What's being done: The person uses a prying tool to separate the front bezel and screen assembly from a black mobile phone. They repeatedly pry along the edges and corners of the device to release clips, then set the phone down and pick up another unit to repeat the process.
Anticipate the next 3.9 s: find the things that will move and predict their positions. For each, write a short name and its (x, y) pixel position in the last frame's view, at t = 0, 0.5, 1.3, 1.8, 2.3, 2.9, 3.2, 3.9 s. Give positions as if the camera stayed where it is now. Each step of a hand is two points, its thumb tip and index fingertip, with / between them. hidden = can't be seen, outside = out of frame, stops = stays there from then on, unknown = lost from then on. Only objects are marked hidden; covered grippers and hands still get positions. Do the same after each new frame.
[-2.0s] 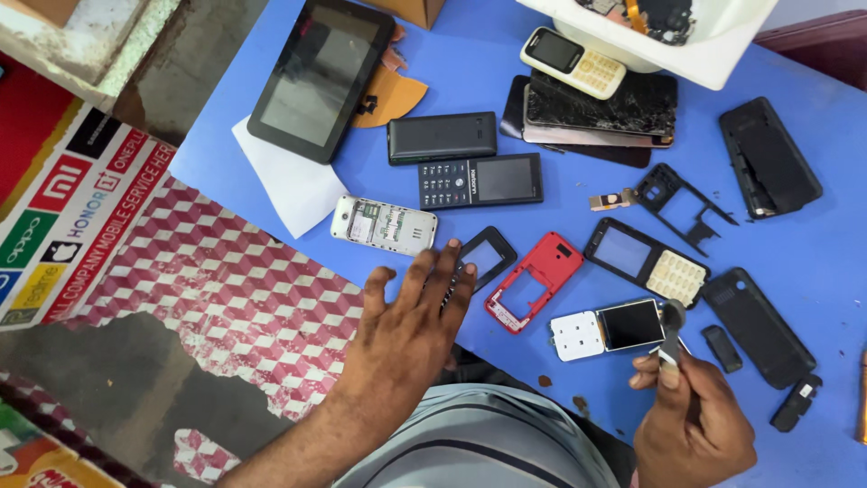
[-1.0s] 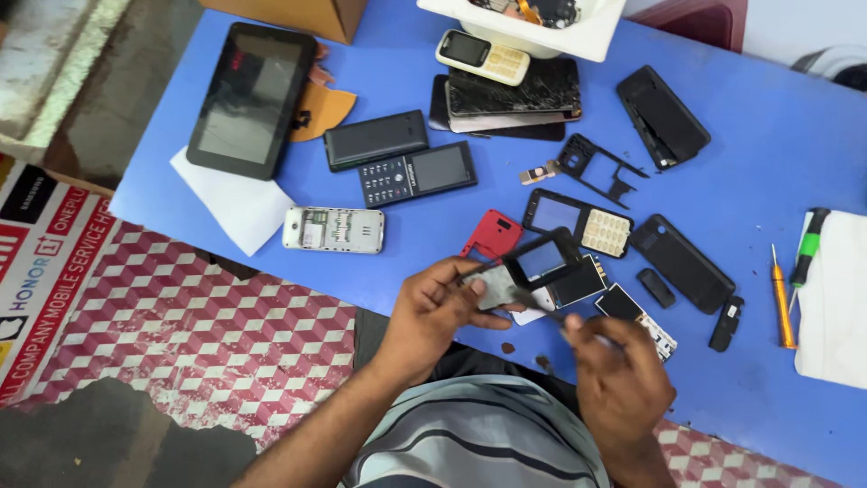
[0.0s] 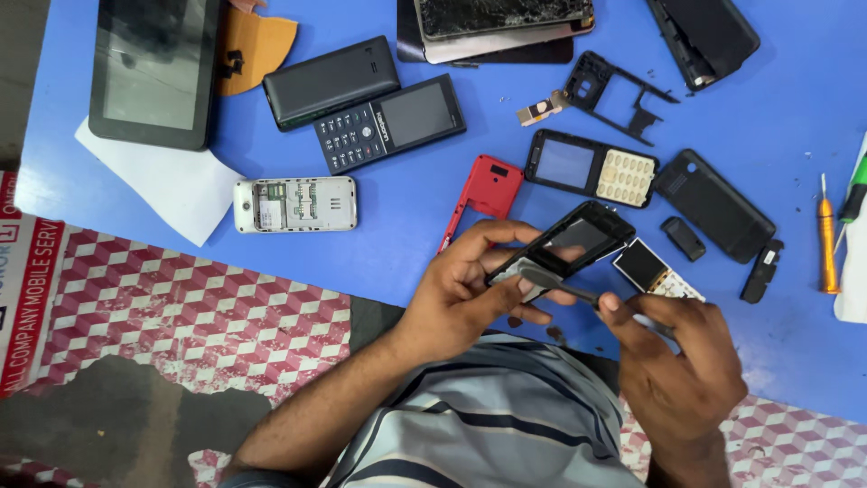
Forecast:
dark grey cleaning brush: (596, 300) (598, 305) (609, 306) (608, 310) (587, 316) (623, 296) (623, 291) (638, 291)
black phone bezel with grey keypad: (558, 255) (555, 263) (556, 282) (562, 286) (553, 278) (557, 272) (552, 272) (556, 282)
left hand: (523, 281)/(540, 234) (526, 288)/(546, 232) (536, 305)/(557, 251) (540, 306)/(568, 253) (534, 296)/(556, 240) (536, 293)/(558, 236) (530, 292)/(553, 236) (533, 304)/(558, 244)
right hand: (608, 307)/(607, 294) (607, 310)/(607, 300) (629, 314)/(626, 305) (612, 319)/(623, 312) (604, 327)/(605, 325) (635, 310)/(629, 302) (634, 312)/(626, 301) (633, 315)/(637, 306)

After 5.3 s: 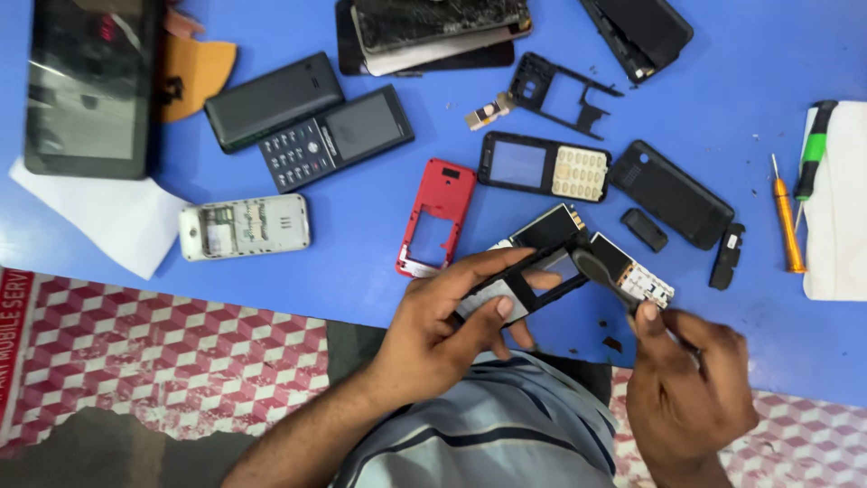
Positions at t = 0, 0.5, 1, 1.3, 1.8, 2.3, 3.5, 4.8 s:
dark grey cleaning brush: (630, 301) (588, 333) (568, 334) (549, 339) (544, 316) (564, 311) (555, 311) (523, 326)
black phone bezel with grey keypad: (520, 286) (525, 281) (494, 273) (482, 262) (442, 241) (433, 256) (417, 253) (419, 257)
left hand: (505, 304)/(526, 250) (505, 307)/(532, 261) (489, 302)/(495, 245) (470, 316)/(492, 222) (454, 279)/(459, 209) (467, 282)/(445, 228) (448, 280)/(444, 223) (453, 268)/(450, 241)
right hand: (634, 319)/(641, 310) (601, 337)/(601, 344) (579, 338)/(580, 335) (565, 344)/(557, 341) (564, 332)/(551, 321) (581, 322)/(572, 313) (569, 319)/(552, 314) (536, 332)/(549, 330)

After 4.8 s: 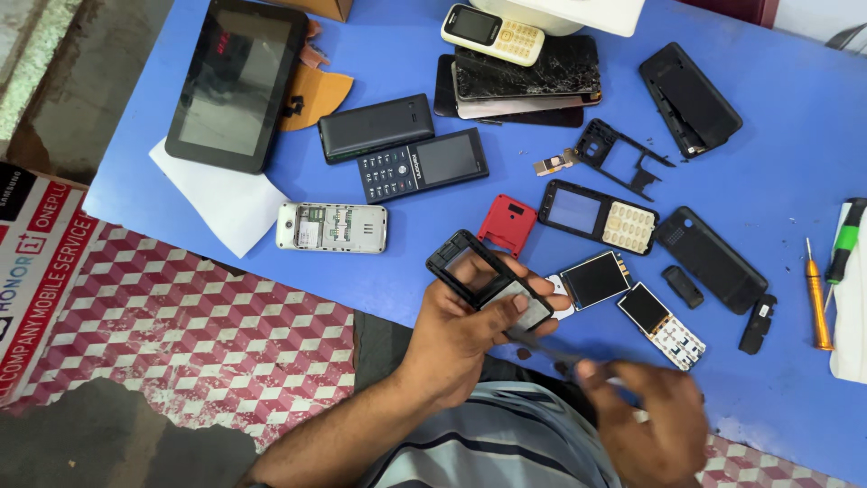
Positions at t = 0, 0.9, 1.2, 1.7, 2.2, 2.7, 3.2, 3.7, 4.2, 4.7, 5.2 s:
dark grey cleaning brush: (570, 361) (600, 367) (652, 340) (599, 364) (634, 399) (657, 356) (655, 379) (702, 379) (646, 389) (656, 362) (629, 371)
black phone bezel with grey keypad: (489, 282) (500, 290) (501, 293) (508, 297) (527, 310) (562, 352) (577, 371) (584, 373) (582, 373) (580, 370) (573, 369)
left hand: (520, 296)/(518, 272) (530, 306)/(537, 277) (530, 313)/(537, 287) (533, 319)/(540, 283) (550, 339)/(553, 294) (558, 388)/(578, 325) (568, 406)/(588, 289) (567, 408)/(595, 301) (568, 407)/(596, 298) (563, 406)/(586, 301) (551, 403)/(573, 303)
right hand: (581, 369)/(597, 367) (621, 382)/(615, 372) (663, 361)/(669, 350) (616, 377)/(617, 362) (658, 418)/(657, 397) (670, 371)/(680, 354) (670, 397)/(684, 401) (725, 402)/(737, 396) (672, 408)/(687, 397) (680, 384)/(672, 364) (646, 383)/(670, 389)

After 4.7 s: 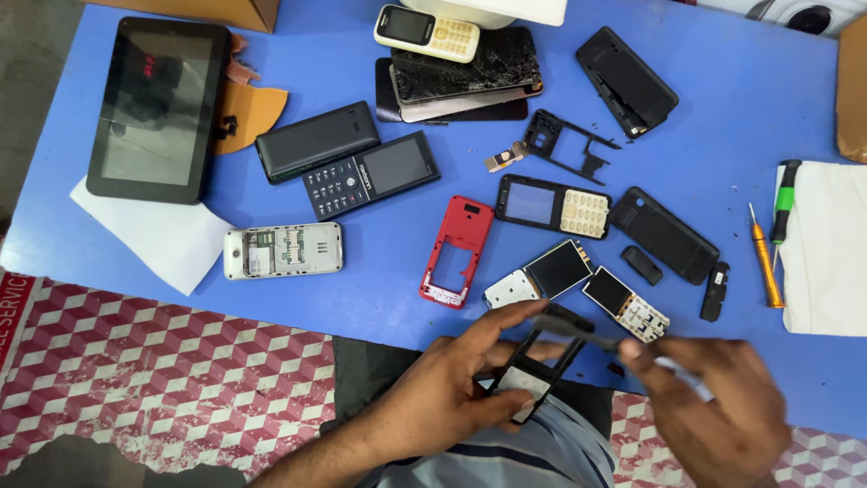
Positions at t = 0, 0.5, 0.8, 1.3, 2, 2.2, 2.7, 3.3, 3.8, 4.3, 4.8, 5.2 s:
dark grey cleaning brush: (610, 344) (586, 357) (628, 356) (618, 350) (583, 375) (721, 328) (633, 353) (649, 358) (594, 365) (568, 367) (574, 359) (552, 370)
black phone bezel with grey keypad: (539, 363) (534, 363) (537, 370) (533, 367) (539, 366) (533, 367) (525, 356) (496, 317) (515, 327) (514, 318) (508, 311) (475, 309)
left hand: (527, 401)/(538, 295) (517, 399)/(527, 297) (523, 404)/(538, 309) (522, 402)/(533, 321) (523, 401)/(534, 310) (518, 399)/(538, 311) (510, 387)/(532, 308) (489, 349)/(486, 270) (512, 363)/(508, 274) (513, 364)/(501, 269) (486, 353)/(493, 283) (484, 334)/(486, 273)
right hand: (633, 362)/(623, 345) (603, 366)/(625, 369) (653, 368)/(667, 370) (639, 367)/(640, 350) (624, 378)/(640, 374) (713, 350)/(718, 342) (659, 378)/(638, 348) (699, 400)/(671, 373) (608, 380)/(598, 361) (602, 385)/(589, 368) (603, 393)/(582, 362) (583, 394)/(567, 376)

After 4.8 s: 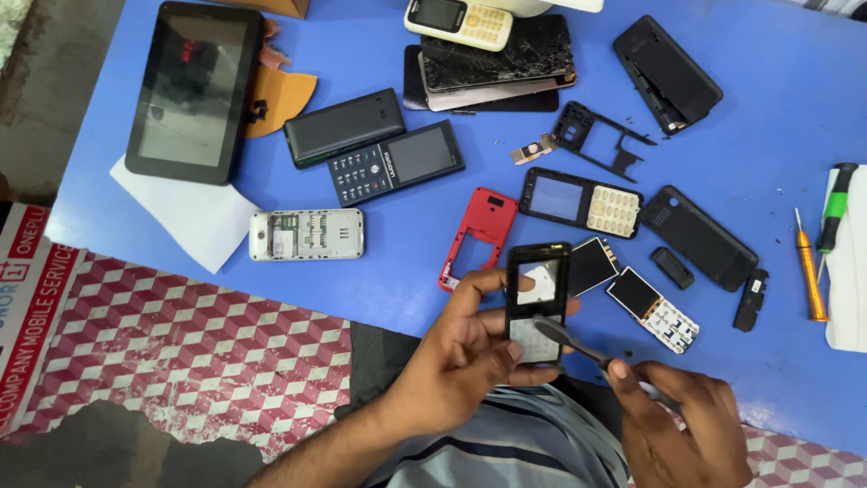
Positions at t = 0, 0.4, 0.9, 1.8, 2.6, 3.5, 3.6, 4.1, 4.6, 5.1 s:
dark grey cleaning brush: (603, 359) (578, 369) (572, 386) (601, 384) (624, 344) (601, 372) (610, 380) (605, 393) (663, 392) (570, 354)
black phone bezel with grey keypad: (536, 305) (503, 301) (487, 298) (491, 308) (528, 341) (547, 370) (551, 374) (543, 380) (443, 299) (402, 255)
left hand: (510, 347)/(522, 276) (510, 327)/(515, 265) (510, 316)/(517, 282) (516, 324)/(522, 287) (542, 369)/(547, 295) (548, 404)/(575, 321) (547, 406)/(583, 323) (538, 411)/(577, 322) (439, 332)/(435, 253) (401, 284)/(382, 221)
right hand: (631, 396)/(611, 363) (610, 395)/(594, 376) (588, 406)/(586, 391) (618, 373)/(640, 365) (636, 357)/(637, 349) (636, 401)/(620, 376) (631, 390)/(645, 387) (640, 414)/(625, 388) (671, 389)/(673, 398) (592, 371)/(593, 357)

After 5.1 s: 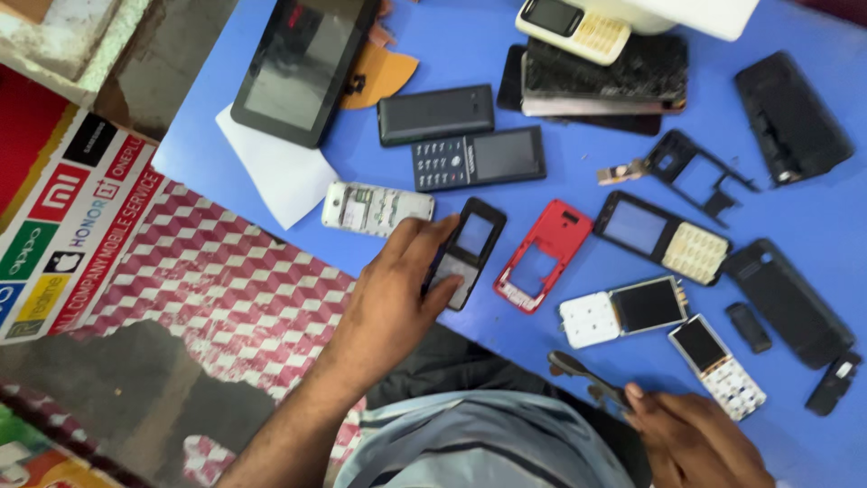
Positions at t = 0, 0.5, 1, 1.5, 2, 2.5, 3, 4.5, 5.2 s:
dark grey cleaning brush: (618, 393) (605, 409) (854, 449) (798, 457) (783, 457) (786, 457) (796, 463) (804, 401) (752, 379)
phone circuit board with small screen: (717, 367) (717, 367) (717, 367) (746, 381) (732, 379) (729, 381) (730, 384) (721, 385) (721, 385)
black phone bezel with cream keypad: (661, 239) (661, 239) (661, 239) (661, 239) (661, 239) (661, 239) (661, 239) (670, 243) (693, 318)
left hand: (458, 282)/(452, 215) (463, 282)/(457, 229) (652, 377)/(685, 326) (726, 380)/(796, 346) (722, 389)/(753, 364) (711, 397)/(733, 373) (712, 393)/(722, 379) (632, 266)/(658, 193) (663, 362)/(682, 274)
right hand: (640, 418)/(645, 403) (624, 430)/(638, 406) (851, 472)/outside (803, 487)/(838, 467) (791, 487)/(826, 470) outside/(819, 472) outside/(827, 484) (813, 415)/(837, 408) (763, 415)/(778, 398)

